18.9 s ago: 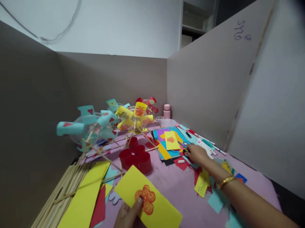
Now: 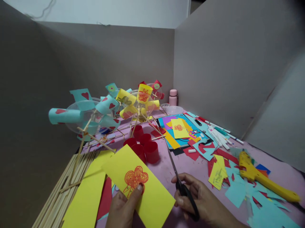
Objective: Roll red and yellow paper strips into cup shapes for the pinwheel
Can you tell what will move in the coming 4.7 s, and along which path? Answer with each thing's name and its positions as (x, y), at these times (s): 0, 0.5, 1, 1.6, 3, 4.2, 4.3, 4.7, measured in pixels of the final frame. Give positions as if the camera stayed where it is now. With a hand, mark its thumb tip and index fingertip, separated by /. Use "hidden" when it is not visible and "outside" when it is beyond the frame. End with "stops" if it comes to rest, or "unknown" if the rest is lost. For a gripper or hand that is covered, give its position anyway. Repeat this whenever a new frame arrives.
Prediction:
yellow paper strip with orange flower drawing: (139, 186) (140, 186) (155, 192) (157, 201) (153, 189) (162, 195) (166, 194) (166, 198)
black-handled scissors: (182, 187) (180, 186) (178, 187) (189, 181) (184, 189) (187, 187) (187, 190) (187, 187)
left hand: (146, 186)/(142, 177) (142, 181)/(142, 175) (156, 188)/(157, 182) (160, 193)/(160, 186) (146, 169)/(147, 175) (155, 177)/(158, 181) (156, 177)/(161, 181) (150, 175)/(159, 176)
right hand: (172, 205)/(171, 185) (171, 203)/(171, 183) (170, 203)/(169, 182) (176, 189)/(177, 173) (175, 209)/(173, 186) (178, 195)/(172, 179) (180, 199)/(174, 179) (180, 202)/(175, 180)

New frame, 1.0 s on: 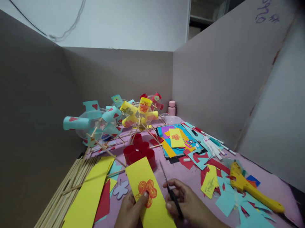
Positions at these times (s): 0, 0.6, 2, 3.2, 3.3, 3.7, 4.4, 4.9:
yellow paper strip with orange flower drawing: (150, 196) (151, 202) (148, 191) (156, 196) (159, 196) (159, 200) (152, 203) (150, 203)
black-handled scissors: (171, 193) (181, 187) (176, 195) (178, 192) (178, 194) (178, 192) (173, 193) (171, 202)
left hand: (151, 191)/(152, 188) (154, 194)/(154, 190) (142, 172)/(144, 178) (149, 179)/(153, 185) (151, 180)/(155, 185) (146, 178)/(154, 180) (148, 181)/(149, 182) (147, 180)/(148, 182)
right hand: (163, 206)/(164, 187) (168, 193)/(171, 180) (167, 212)/(167, 192) (169, 197)/(167, 185) (170, 201)/(168, 185) (170, 204)/(169, 186) (171, 199)/(161, 186) outside/(156, 206)

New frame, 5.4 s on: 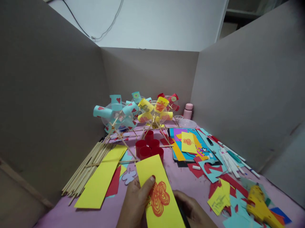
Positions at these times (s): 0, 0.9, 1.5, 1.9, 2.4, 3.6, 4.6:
yellow paper strip with orange flower drawing: (159, 197) (163, 201) (162, 201) (162, 201) (163, 202) (164, 203) (166, 204)
left hand: (158, 174)/(160, 180) (161, 179)/(164, 180) (162, 179)/(163, 183) (163, 181)/(164, 181) (163, 180)/(165, 178) (165, 182)/(167, 182) (168, 186)/(169, 185)
right hand: (168, 225)/(159, 196) (171, 213)/(162, 191) (171, 213)/(161, 190) (172, 212)/(162, 190) (171, 211)/(163, 188) (171, 209)/(163, 187) (173, 207)/(164, 187)

